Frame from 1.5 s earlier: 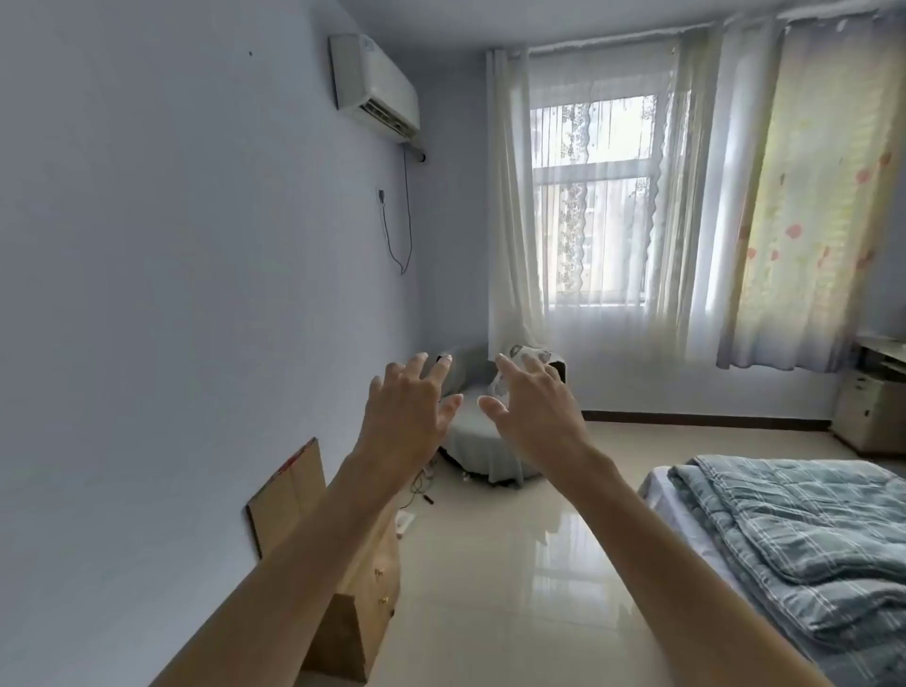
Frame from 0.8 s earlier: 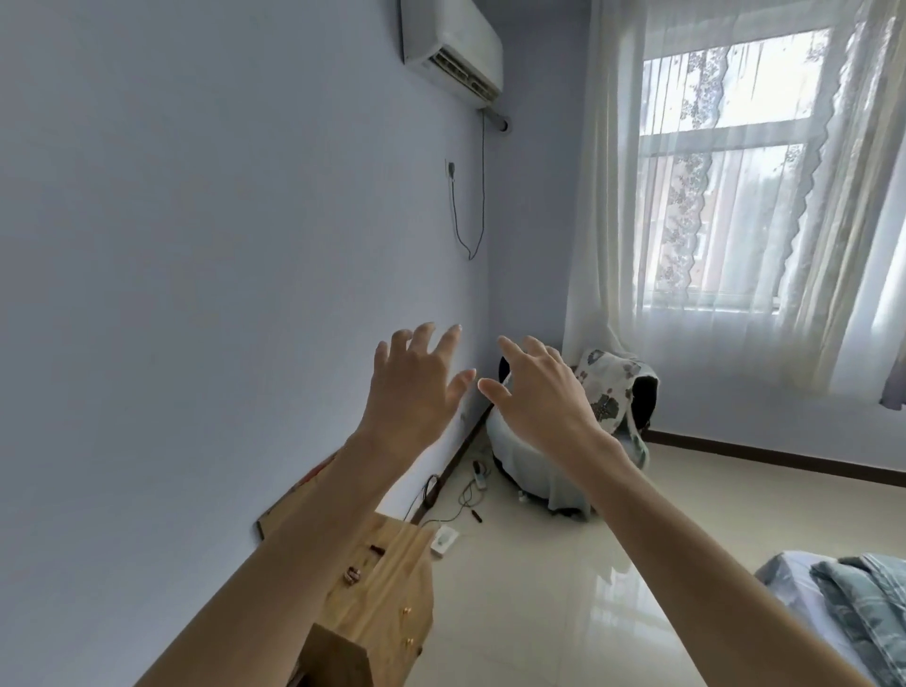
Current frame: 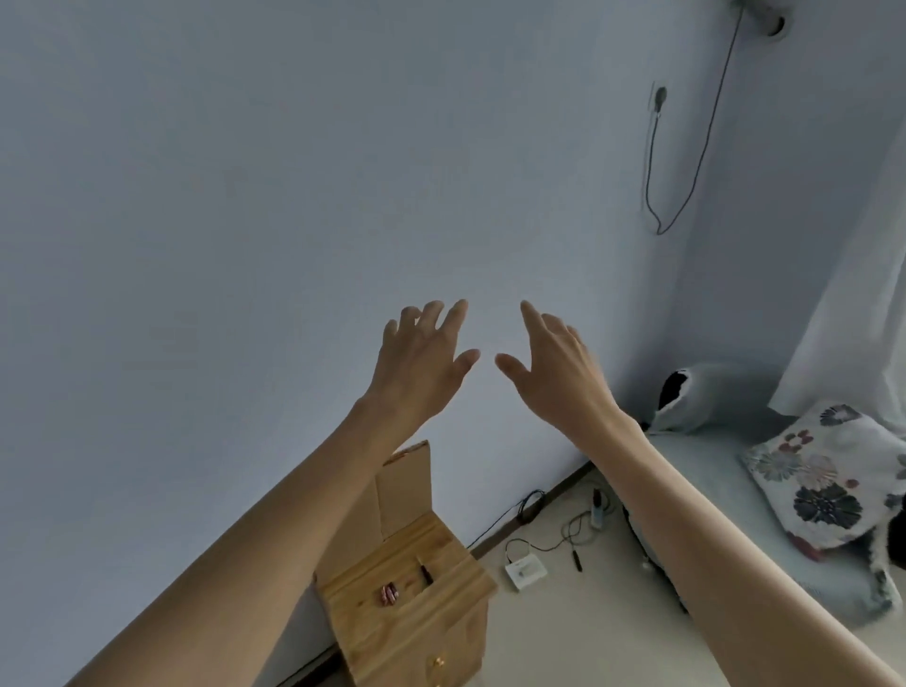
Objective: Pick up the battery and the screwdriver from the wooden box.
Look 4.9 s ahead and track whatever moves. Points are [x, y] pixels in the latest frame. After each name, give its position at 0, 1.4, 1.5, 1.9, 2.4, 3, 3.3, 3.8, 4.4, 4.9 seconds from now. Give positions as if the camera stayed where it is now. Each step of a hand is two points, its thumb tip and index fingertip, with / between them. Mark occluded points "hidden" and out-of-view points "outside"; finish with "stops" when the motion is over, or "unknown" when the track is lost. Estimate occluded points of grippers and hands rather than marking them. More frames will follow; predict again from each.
bunch of red and blue batteries: [389, 593] [389, 593] [389, 593] [389, 593] [389, 593] [393, 593] [396, 592] [396, 590] [407, 511] [484, 405]
small black-handled screwdriver: [425, 572] [425, 572] [425, 572] [425, 572] [423, 570] [421, 577] [421, 576] [423, 577] [425, 512] [501, 406]
left hand: [476, 346]/[457, 298] [381, 522]/[362, 503] [383, 536]/[362, 517] [400, 573]/[377, 564] [399, 585]/[378, 581] [404, 592]/[392, 584] [406, 593]/[395, 585] [402, 592]/[395, 582] [414, 515]/[408, 504] [489, 410]/[486, 401]
right hand: [501, 352]/[531, 301] [422, 509]/[422, 487] [421, 523]/[419, 504] [425, 566]/[423, 552] [419, 574]/[426, 569] [425, 579]/[428, 573] [425, 580]/[429, 573] [427, 577]/[431, 577] [428, 517]/[429, 515] [503, 410]/[506, 410]

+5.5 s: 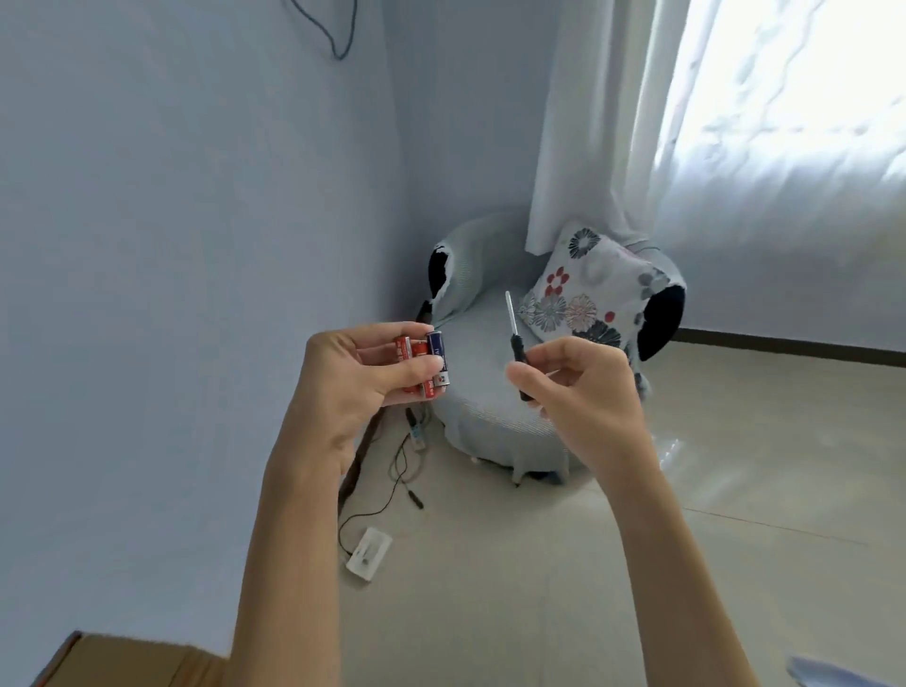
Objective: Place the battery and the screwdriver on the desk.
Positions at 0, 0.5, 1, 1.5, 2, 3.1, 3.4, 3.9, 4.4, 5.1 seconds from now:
bunch of red and blue batteries: [422, 363] [741, 252] outside outside outside outside outside outside outside outside
small black-handled screwdriver: [517, 343] [817, 259] outside outside outside outside outside outside outside outside
left hand: [436, 367]/[429, 337] [754, 262]/[749, 235] outside outside outside outside outside outside outside outside
right hand: [511, 365]/[522, 364] [796, 272]/[808, 275] outside outside outside outside outside outside outside outside

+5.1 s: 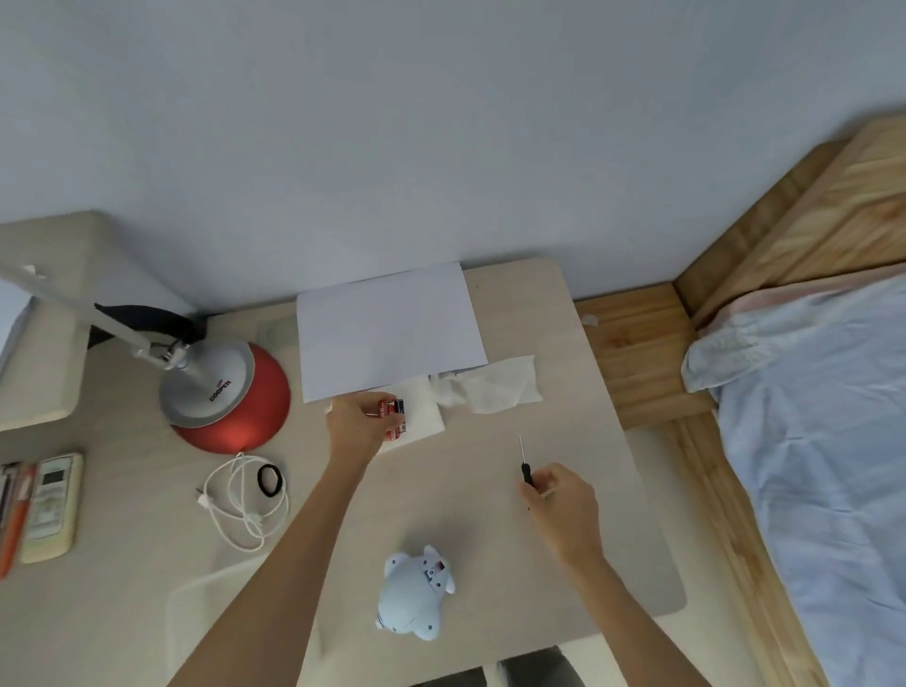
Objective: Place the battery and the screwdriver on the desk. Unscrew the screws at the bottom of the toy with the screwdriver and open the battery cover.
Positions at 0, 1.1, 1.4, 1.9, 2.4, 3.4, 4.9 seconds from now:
small black-handled screwdriver: [525, 469] [520, 479] [519, 481] [476, 547] [461, 576] [477, 572] [485, 575]
pale blue animal toy: [415, 593] [415, 593] [415, 593] [424, 579] [434, 575] stops
pale blue battery cover: [409, 595] [409, 595] [409, 595] [419, 581] [430, 577] stops
left hand: [402, 423]/[398, 406] [367, 455]/[346, 429] [412, 590]/[380, 509] [447, 614]/[418, 544] [454, 604]/[434, 537] [456, 607]/[442, 538] [454, 610]/[441, 540]
right hand: [522, 481]/[531, 492] [521, 490]/[534, 499] [531, 486]/[539, 487] [484, 541]/[479, 529] [473, 569]/[462, 568] [483, 563]/[489, 562] [484, 566]/[492, 571]

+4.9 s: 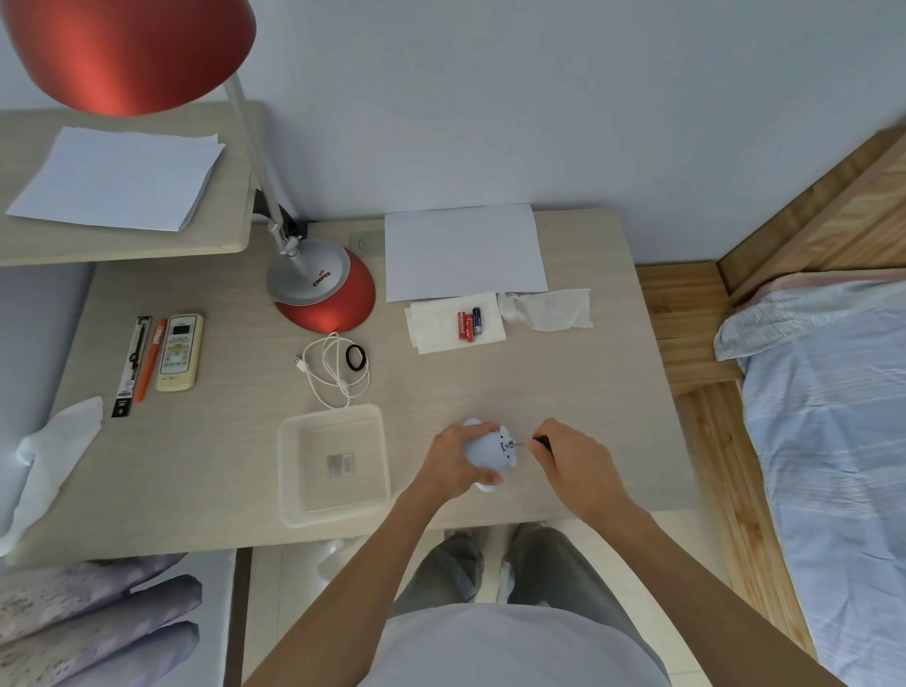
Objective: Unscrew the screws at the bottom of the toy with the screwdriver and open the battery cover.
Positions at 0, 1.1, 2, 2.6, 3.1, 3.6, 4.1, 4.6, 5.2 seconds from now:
small black-handled screwdriver: [538, 442] [532, 443] [535, 444] [572, 426] stops
left hand: [502, 478]/[494, 427] [502, 476]/[492, 426] [502, 479]/[495, 427] [498, 480]/[493, 429] [495, 480]/[492, 426] [484, 476]/[479, 423] [449, 476]/[495, 437] [441, 480]/[492, 440] [446, 485]/[489, 448]
right hand: [536, 439]/[541, 446] [530, 443]/[535, 448] [528, 449]/[536, 454] [568, 426]/[573, 423] [514, 467]/[503, 419] [495, 463]/[490, 433] [488, 462]/[492, 420] stops

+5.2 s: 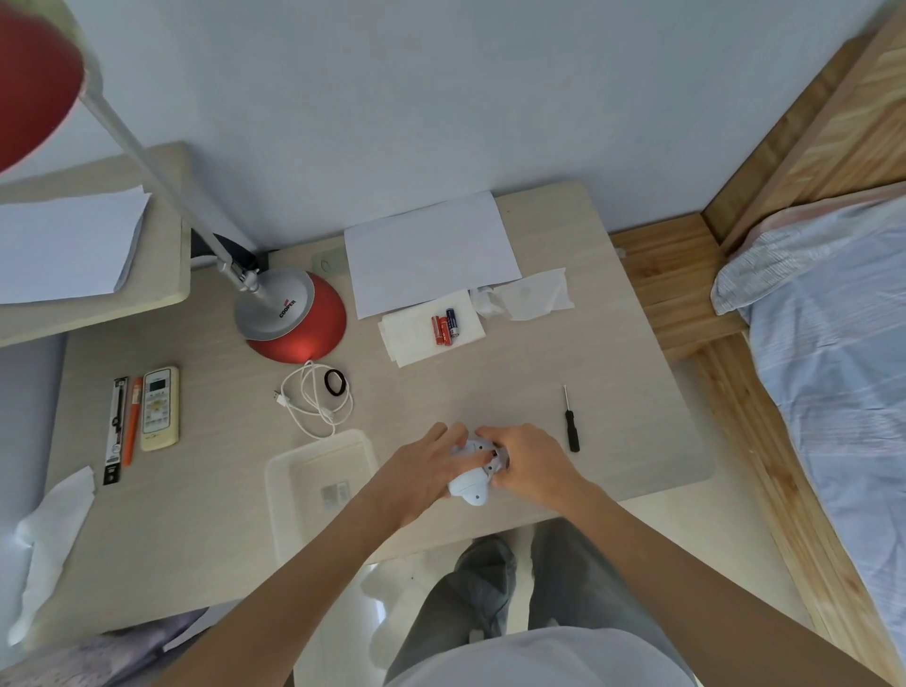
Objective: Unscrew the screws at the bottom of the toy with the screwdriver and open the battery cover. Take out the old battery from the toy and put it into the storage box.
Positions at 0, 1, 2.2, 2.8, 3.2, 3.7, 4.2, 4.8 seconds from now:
pale blue battery cover: [467, 472] [468, 457] [424, 413] [418, 417] stops
left hand: [447, 498]/[484, 453] [477, 486]/[487, 449] [426, 434]/[433, 404] [456, 506]/[477, 446] [458, 495]/[481, 444] [464, 498]/[482, 447] [476, 487]/[476, 439] [480, 485]/[486, 441]
right hand: [485, 468]/[477, 426] [491, 465]/[478, 447] [493, 473]/[488, 427] [489, 471]/[486, 425] [492, 475]/[487, 429] stops

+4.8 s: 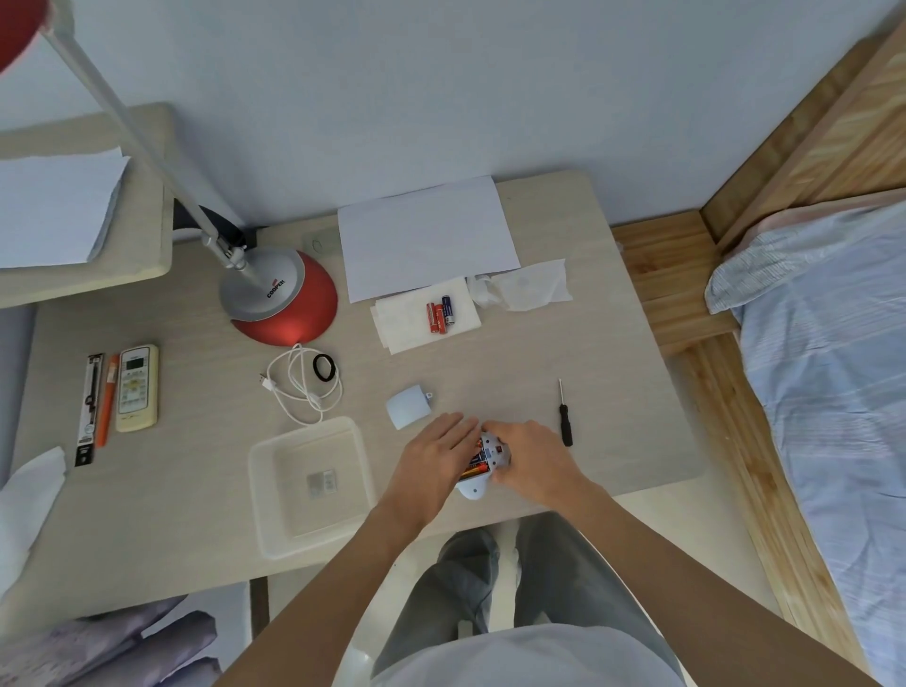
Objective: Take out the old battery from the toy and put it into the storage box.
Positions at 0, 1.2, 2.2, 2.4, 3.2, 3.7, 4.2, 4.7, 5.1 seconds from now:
orange AA battery: hidden [316, 476] [284, 460] stops
left hand: [470, 477]/[478, 433] [321, 476]/[316, 481] [483, 487]/[465, 432] [482, 487]/[466, 434] [481, 490]/[470, 436] [482, 491]/[470, 435] [482, 490]/[468, 435] [463, 469]/[458, 443] [460, 469]/[458, 447]
right hand: [483, 467]/[478, 426] [486, 469]/[483, 430] [494, 470]/[490, 419] [487, 465]/[482, 436] [457, 461]/[477, 452] [461, 467]/[476, 457] [499, 485]/[484, 443] [490, 478]/[484, 437] [488, 475]/[483, 437]

